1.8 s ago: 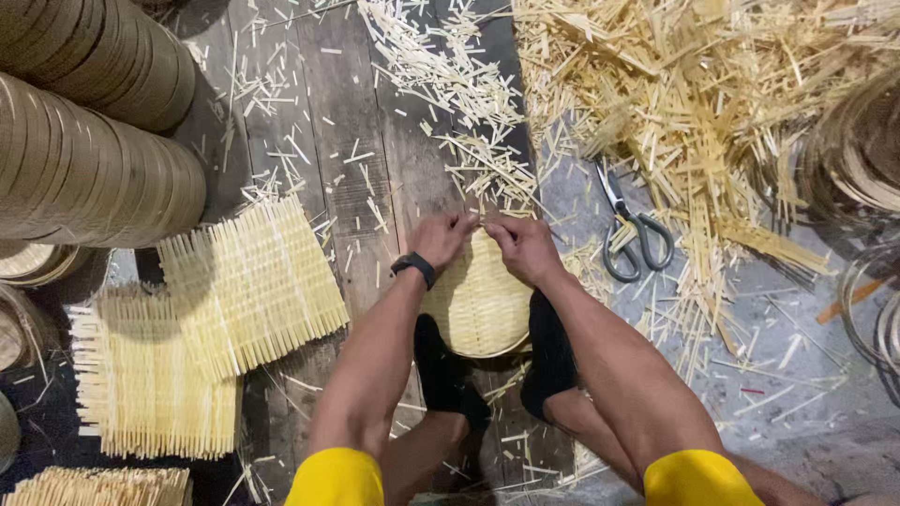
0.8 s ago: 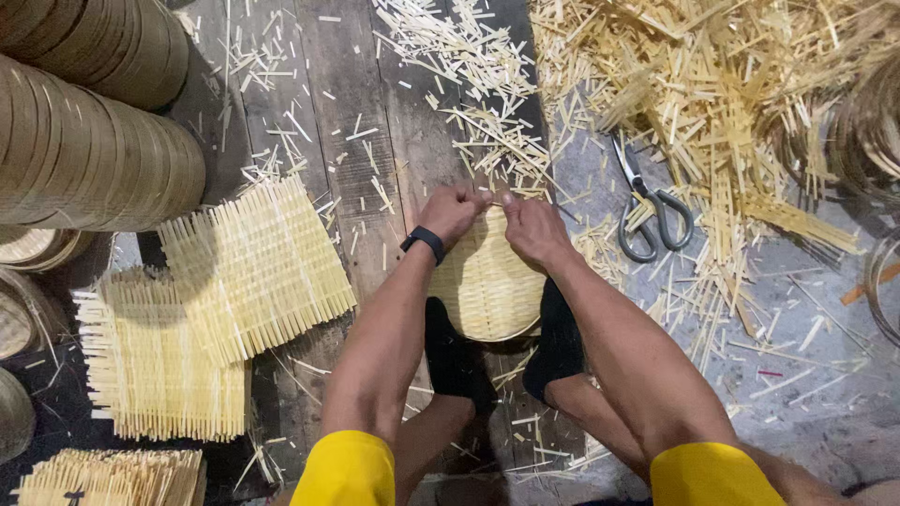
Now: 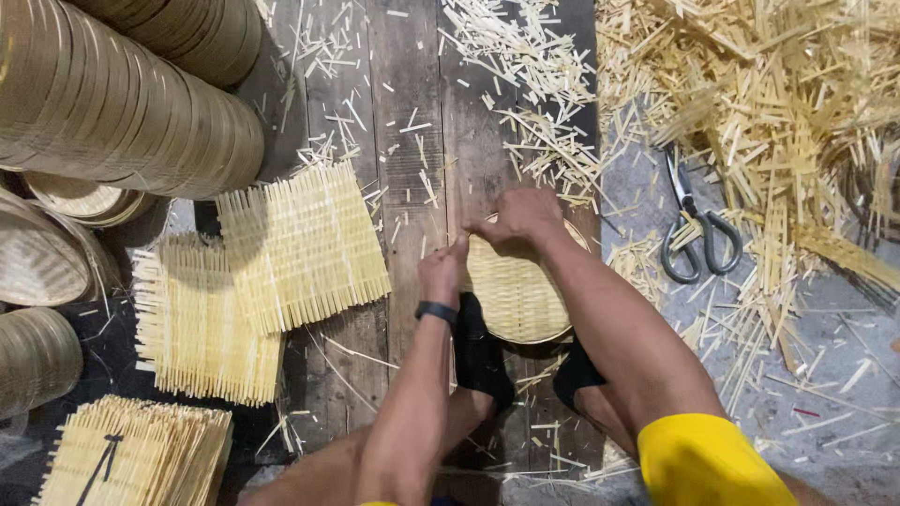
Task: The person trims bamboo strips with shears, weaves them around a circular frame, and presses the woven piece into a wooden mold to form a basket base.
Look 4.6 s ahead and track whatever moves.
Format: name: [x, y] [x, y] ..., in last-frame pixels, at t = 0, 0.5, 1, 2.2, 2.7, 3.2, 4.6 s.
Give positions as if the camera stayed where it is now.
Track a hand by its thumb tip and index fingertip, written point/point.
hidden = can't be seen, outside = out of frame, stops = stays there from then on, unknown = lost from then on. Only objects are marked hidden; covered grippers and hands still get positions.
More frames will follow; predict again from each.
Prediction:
round woven bamboo tray: [522, 280] [521, 288] [519, 290] [526, 276] [522, 288] [535, 285] [551, 282]
round wooden mold with handle: hidden hidden [518, 282] [530, 274] [529, 286] [537, 283] [556, 280]
large metal shears: [693, 224] [693, 224] [693, 224] [653, 309] [597, 299] [625, 302] [623, 274]
left hand: [462, 240]/[462, 259] [526, 257]/[506, 219] [504, 329]/[515, 311] [555, 289]/[490, 240] [549, 308]/[521, 244] [574, 293]/[514, 240] [569, 281]/[542, 218]
right hand: [459, 227]/[498, 218] [663, 249]/[685, 230] [726, 316]/[738, 312] [622, 311]/[621, 317] [582, 296]/[590, 307] [626, 315]/[659, 295] [635, 296]/[654, 272]

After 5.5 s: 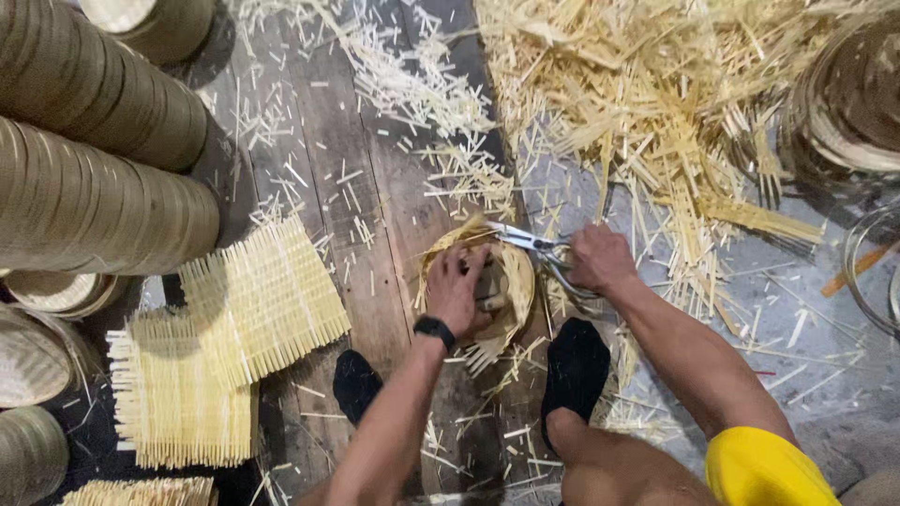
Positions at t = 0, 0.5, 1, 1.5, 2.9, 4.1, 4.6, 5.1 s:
round wooden mold with handle: [481, 287] [470, 287] [468, 292] [461, 289] [458, 285] [472, 289] stops
large metal shears: [544, 250] [549, 250] [528, 245] [523, 242] [542, 247] [646, 219] [611, 224] [611, 224]
bunch of bamboo offcuts: hidden hidden [534, 258] [558, 281] [551, 276] [613, 140] hidden hidden
left hand: [496, 315]/[477, 244] [483, 307]/[466, 244] [469, 319]/[490, 264] [485, 308]/[482, 273] [469, 314]/[456, 257] [448, 191]/[433, 174] [498, 257]/[494, 247] [468, 234]/[464, 233]
right hand: [573, 262]/[584, 254] [565, 259]/[587, 244] [566, 259]/[572, 235] [562, 245]/[564, 238] [559, 251]/[575, 238] [635, 216]/[657, 220] [530, 284]/[538, 280] [528, 291]/[538, 289]

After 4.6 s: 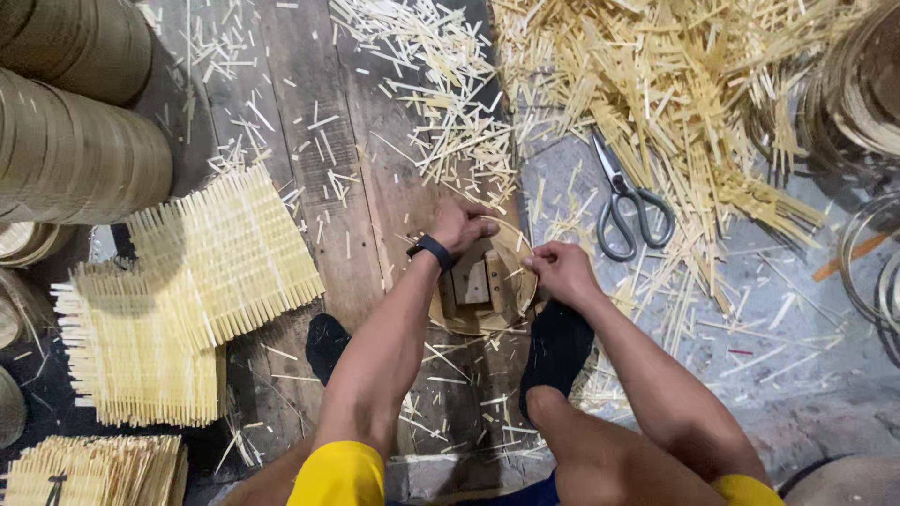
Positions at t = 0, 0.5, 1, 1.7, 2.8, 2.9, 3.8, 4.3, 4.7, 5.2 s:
round woven bamboo tray: [480, 275] [475, 281] [469, 278] [470, 262] [467, 271] [468, 271] [426, 269] [344, 140] outside hidden
round wooden mold with handle: [475, 280] [475, 280] [465, 281] [464, 264] [468, 294] [466, 296] [518, 293] [549, 277] [478, 286] [415, 297]
left hand: [494, 230]/[491, 217] [463, 202]/[458, 200] [428, 259]/[416, 254] [442, 292]/[449, 292] [438, 243]/[446, 229] [436, 239]/[448, 233] [377, 271]/[379, 270] [345, 218]/[350, 216] [461, 247]/[477, 254] [250, 299]/[268, 310]
right hand: [526, 262]/[535, 257] [524, 269]/[534, 266] [524, 269]/[527, 268] [516, 286]/[515, 291] [479, 286]/[524, 246] [480, 285]/[525, 246] [612, 268]/[584, 241] [620, 269]/[596, 244] [568, 259]/[530, 243] [507, 271]/[499, 266]

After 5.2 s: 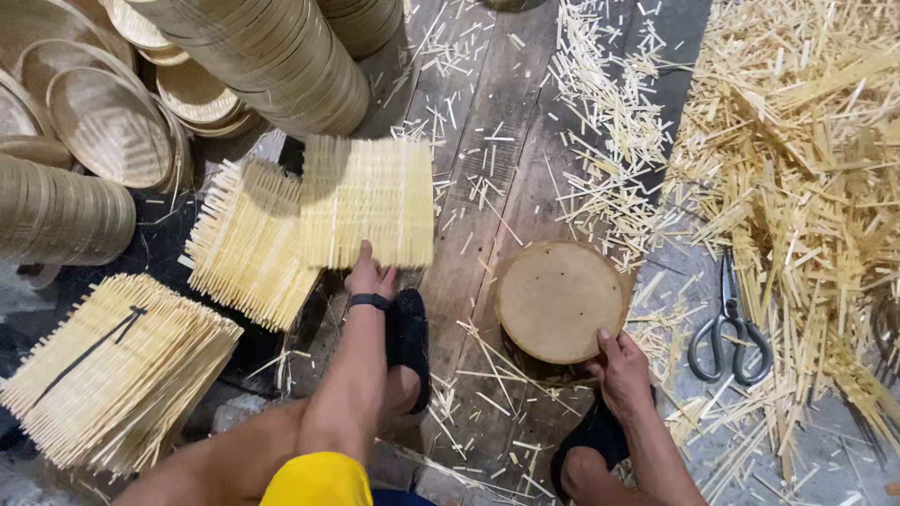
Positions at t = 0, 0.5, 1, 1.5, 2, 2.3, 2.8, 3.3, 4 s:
square woven bamboo mat: [367, 202] [559, 285] [573, 303] [586, 297] stops
bunch of thin bamboo hoops: hidden hidden hidden hidden hidden outside outside [887, 497] [887, 497]
left hand: [365, 242]/[372, 258] [481, 272]/[481, 275] [505, 293]/[496, 276] [517, 288]/[514, 279] [507, 262]/[484, 242] [446, 233]/[426, 216] [447, 238]/[437, 224] [452, 239]/[447, 228] [509, 224]/[503, 209]
right hand: [604, 332]/[594, 325] [706, 329]/[665, 320] [628, 325]/[632, 325] [641, 321]/[650, 322] outside outside outside [885, 499]/outside outside

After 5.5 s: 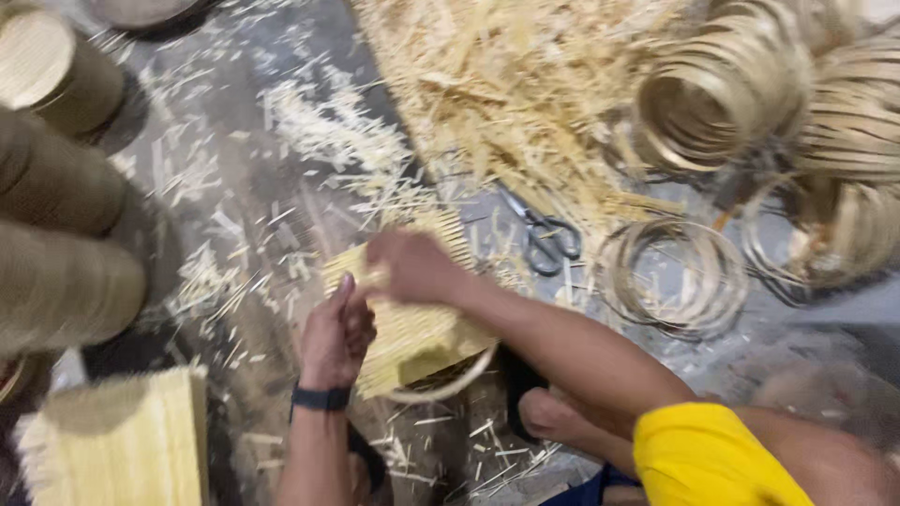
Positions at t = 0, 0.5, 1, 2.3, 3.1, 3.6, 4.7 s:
square woven bamboo mat: [412, 312] [412, 312] [412, 312] [412, 312] [412, 312] [404, 273] [398, 282]
single bamboo hoop: [429, 342] [384, 307] [386, 292] [411, 294] [403, 292] [402, 280] [397, 282]
left hand: [330, 273]/[349, 294] [291, 279]/[294, 303] [294, 300]/[303, 291] [360, 316]/[351, 316] [352, 298]/[343, 294] [376, 237]/[376, 234] [393, 254]/[376, 240]
right hand: [363, 298]/[376, 273] [415, 229]/[439, 251] [435, 236]/[434, 249] [450, 260]/[455, 251] [424, 285]/[432, 255] [391, 344]/[371, 307] [475, 188]/[489, 195]

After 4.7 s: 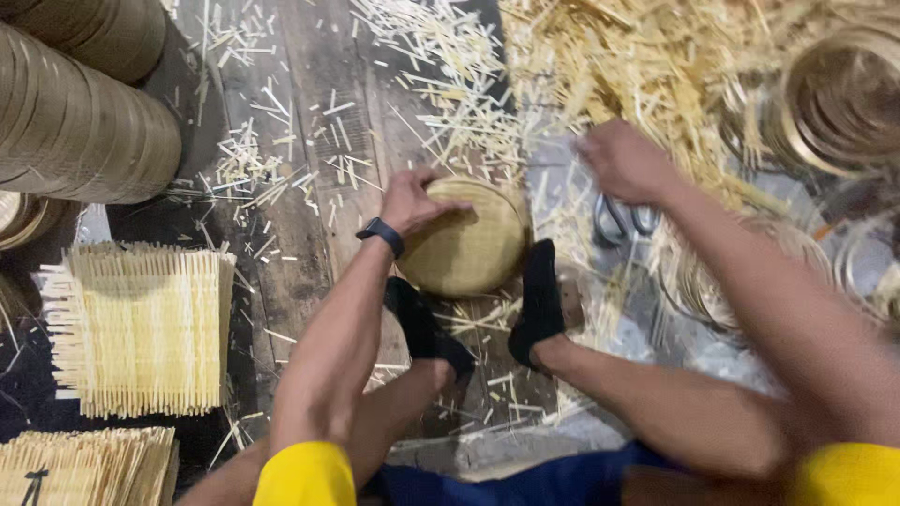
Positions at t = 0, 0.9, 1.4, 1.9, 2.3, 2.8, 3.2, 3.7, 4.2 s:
large metal shears: [619, 208] [600, 234] [521, 268] [539, 237] [531, 225] [522, 220] [530, 221] [529, 217] [521, 221]
square woven bamboo mat: [464, 236] [444, 239] [449, 254] [459, 249] [465, 255] [459, 258] [461, 256] [460, 256] [449, 255]
single bamboo hoop: [464, 236] [444, 239] [449, 254] [460, 252] [465, 256] [459, 260] [463, 257] [461, 258] [449, 256]
left hand: [467, 205]/[448, 181] [472, 246]/[449, 213] [481, 273]/[430, 217] [496, 258]/[426, 220] [491, 267]/[441, 217] [481, 290]/[446, 212] [485, 284]/[445, 218] [462, 295]/[469, 230] [487, 263]/[413, 228]
right hand: [583, 145]/[595, 155] [593, 267]/[601, 261] [522, 279]/[524, 286] [549, 260]/[572, 234] [538, 237]/[564, 210] [546, 229]/[565, 220] [552, 231]/[563, 217] [551, 225]/[569, 212] [538, 226]/[561, 209]

